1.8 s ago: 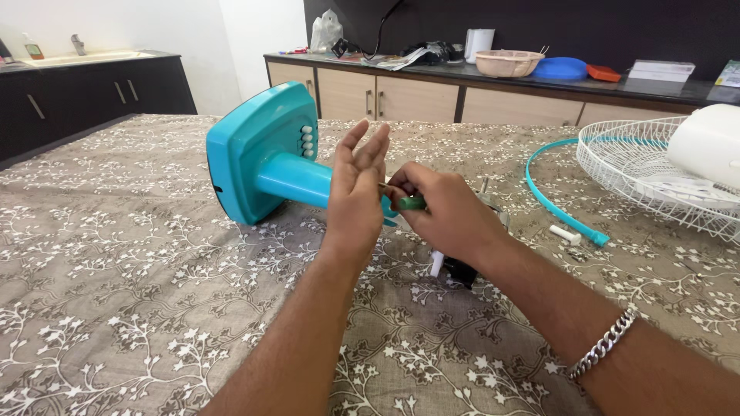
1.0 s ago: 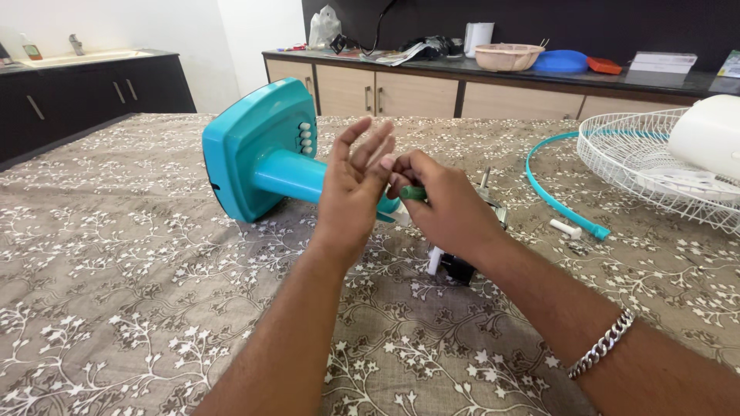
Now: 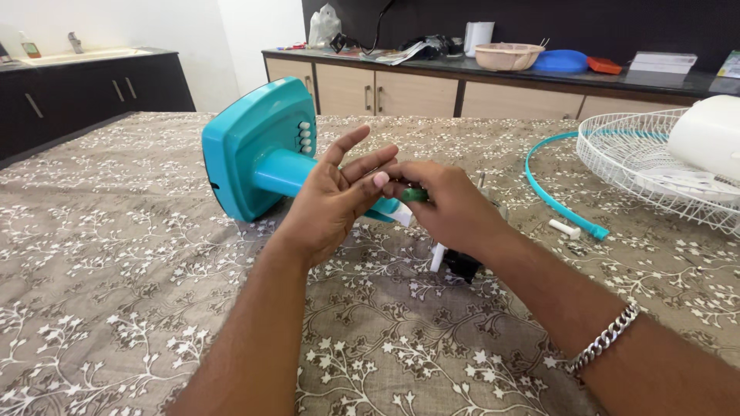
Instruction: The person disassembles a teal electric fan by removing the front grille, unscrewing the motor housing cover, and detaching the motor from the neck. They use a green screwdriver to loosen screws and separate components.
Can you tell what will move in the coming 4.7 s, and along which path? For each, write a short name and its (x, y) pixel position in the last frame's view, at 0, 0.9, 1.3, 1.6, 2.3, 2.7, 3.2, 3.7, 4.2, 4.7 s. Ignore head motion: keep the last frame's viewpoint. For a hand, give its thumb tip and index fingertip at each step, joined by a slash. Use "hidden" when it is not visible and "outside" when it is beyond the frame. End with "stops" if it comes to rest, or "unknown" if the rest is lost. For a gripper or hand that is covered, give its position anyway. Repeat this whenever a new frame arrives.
left hand: (376, 175)/(368, 137) (378, 185)/(378, 176) (374, 188)/(372, 173) (377, 177)/(369, 157) (374, 178)/(363, 147) (370, 175)/(361, 149) (371, 170)/(364, 150) (369, 166)/(358, 147) (378, 171)/(366, 139) (375, 175)/(366, 147)
right hand: (400, 197)/(384, 175) (401, 193)/(387, 173) (410, 201)/(391, 193) (405, 199)/(391, 192) (401, 187)/(403, 189) (401, 188)/(399, 185) (394, 185)/(390, 180) (395, 188)/(395, 185) (400, 184)/(397, 182) (399, 187)/(401, 186)

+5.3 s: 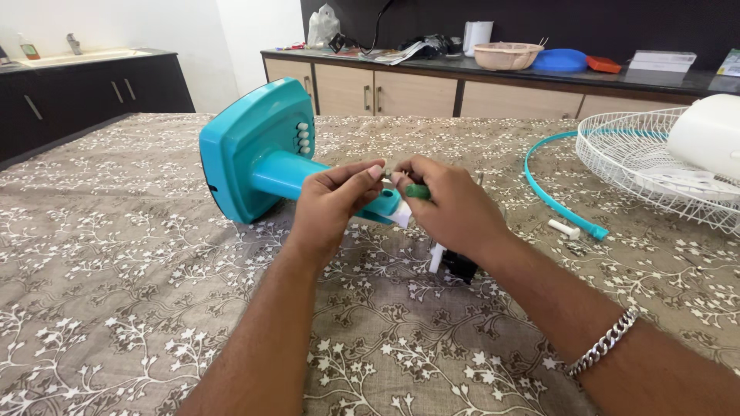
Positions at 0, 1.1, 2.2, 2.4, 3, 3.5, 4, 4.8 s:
green screwdriver: (417, 191) (426, 174) (421, 178) (420, 176) (428, 174) (428, 177) (435, 174) (582, 188)
long metal bolt: (388, 176) (393, 164) (390, 163) (390, 162) (392, 162) (392, 170) (396, 168) (547, 201)
left hand: (372, 172)/(381, 163) (373, 167)/(360, 155) (371, 166)/(352, 153) (369, 165)/(350, 152) (377, 168)/(378, 155) (377, 162)/(380, 183) (386, 167)/(383, 190) (262, 163)/(262, 184)
right hand: (398, 183)/(400, 180) (389, 181)/(412, 150) (388, 181)/(409, 154) (387, 184)/(410, 153) (394, 170)/(397, 162) (394, 179)/(394, 165) (396, 180)/(394, 172) (541, 201)/(549, 189)

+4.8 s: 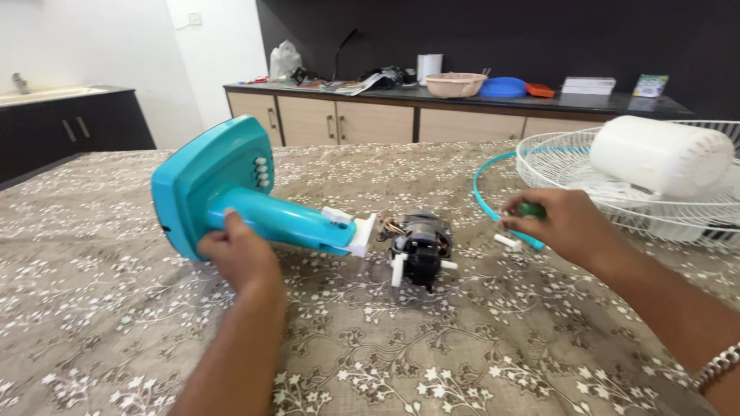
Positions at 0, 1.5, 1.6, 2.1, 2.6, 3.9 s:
teal fan base with neck: (235, 200) (242, 177) (244, 176) (241, 168) (235, 157) (244, 161)
green screwdriver: (531, 209) (358, 223) (360, 220) (355, 234) (356, 237) (353, 232)
white plastic wing knob: (336, 216) (341, 231) (342, 230) (337, 228) (334, 236) (334, 222)
left hand: (225, 205)/(228, 224) (321, 219)/(318, 218) (321, 220)/(319, 218) (321, 220)/(318, 218) (316, 222)/(318, 217) (314, 217)/(329, 220)
right hand: (495, 224)/(503, 212) (353, 236)/(329, 226) (352, 236)/(330, 221) (345, 248)/(330, 215) (329, 250)/(333, 225) (344, 246)/(338, 215)

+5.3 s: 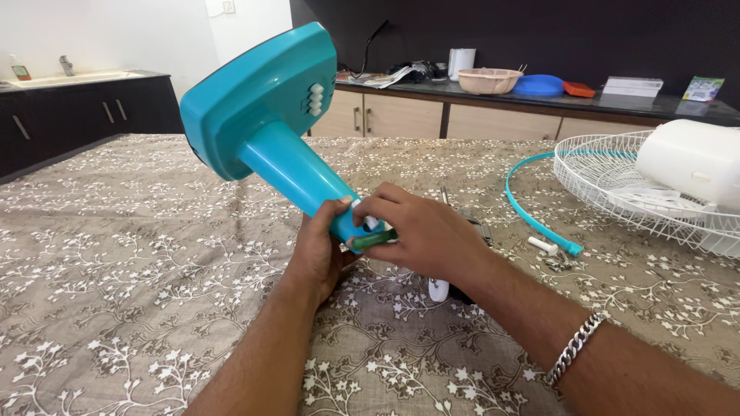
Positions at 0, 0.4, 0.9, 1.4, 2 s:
green screwdriver: (373, 239) (374, 230) (380, 225) (376, 233) (372, 236)
right hand: (362, 248)/(361, 225) (375, 233)/(358, 211) (374, 233)/(367, 203) (373, 242)/(359, 217) (387, 231)/(354, 210)

